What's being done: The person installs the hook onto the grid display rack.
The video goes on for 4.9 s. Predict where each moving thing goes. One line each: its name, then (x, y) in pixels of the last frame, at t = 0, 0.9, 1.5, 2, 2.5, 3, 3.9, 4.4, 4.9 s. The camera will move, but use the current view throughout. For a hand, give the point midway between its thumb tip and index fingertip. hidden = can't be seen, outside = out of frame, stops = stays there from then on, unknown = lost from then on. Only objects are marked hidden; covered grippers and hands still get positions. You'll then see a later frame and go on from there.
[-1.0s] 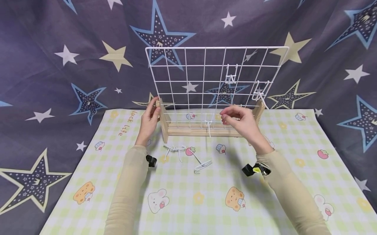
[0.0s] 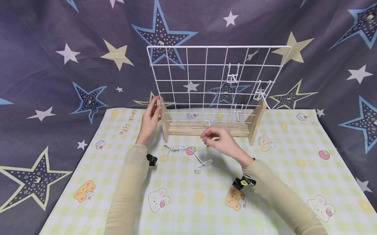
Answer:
white wire hook: (203, 164) (203, 164) (203, 164) (202, 165) (200, 169) (205, 170) (207, 163) (204, 162) (199, 156)
right hand: (200, 139) (191, 152) (196, 156) (201, 159) (198, 160) (201, 161) (205, 160) (202, 158) (199, 155)

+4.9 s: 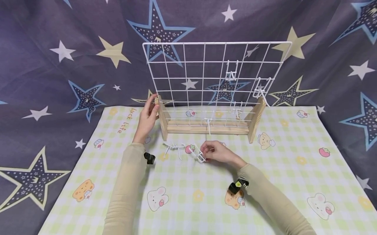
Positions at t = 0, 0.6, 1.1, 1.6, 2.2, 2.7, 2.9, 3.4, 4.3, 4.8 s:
white wire hook: (198, 155) (192, 150) (185, 143) (181, 134) (181, 119) (177, 109) (175, 107) (169, 99) (161, 85) (162, 92)
right hand: (198, 154) (192, 149) (184, 143) (181, 134) (182, 121) (177, 111) (176, 108) (170, 101) (162, 89) (164, 97)

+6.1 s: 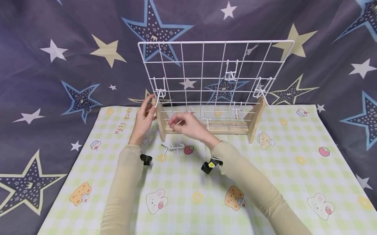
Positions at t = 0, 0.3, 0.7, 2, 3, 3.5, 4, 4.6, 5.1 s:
white wire hook: (178, 149) (178, 149) (178, 149) (176, 149) (178, 148) (182, 148) (183, 142) (181, 139) (181, 135)
right hand: (166, 126) (167, 132) (168, 139) (177, 150) (181, 151) (181, 143) (182, 138) (181, 135) (182, 132)

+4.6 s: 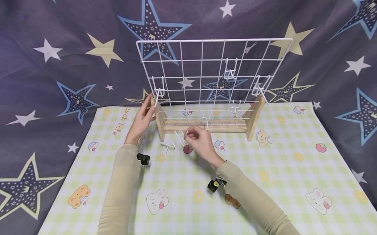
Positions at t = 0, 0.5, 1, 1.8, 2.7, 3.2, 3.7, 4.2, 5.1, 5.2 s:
white wire hook: (181, 138) (180, 135) (180, 127) (185, 117) (191, 108) (184, 109) (180, 107) stops
right hand: (181, 135) (181, 131) (182, 125) (186, 114) (194, 106) (186, 107) (180, 104) (178, 102) (176, 104) (175, 104)

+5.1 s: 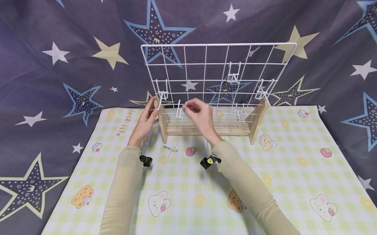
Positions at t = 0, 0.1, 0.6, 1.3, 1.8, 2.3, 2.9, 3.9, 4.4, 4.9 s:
white wire hook: (170, 149) (170, 149) (170, 149) (170, 149) (170, 149) (170, 149) (170, 149) (172, 149) (177, 151) (178, 150)
right hand: (179, 106) (179, 107) (177, 106) (174, 121) (175, 131) (177, 137) (169, 149) (171, 149) (175, 145) (178, 147)

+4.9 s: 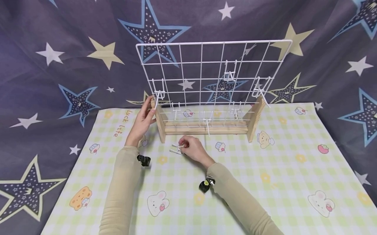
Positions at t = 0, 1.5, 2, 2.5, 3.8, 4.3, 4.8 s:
white wire hook: (176, 149) (179, 143) (178, 139) (181, 133) (189, 103) (188, 90) (188, 75)
right hand: (175, 147) (178, 142) (179, 138) (181, 133) (190, 103) (189, 90) (189, 75)

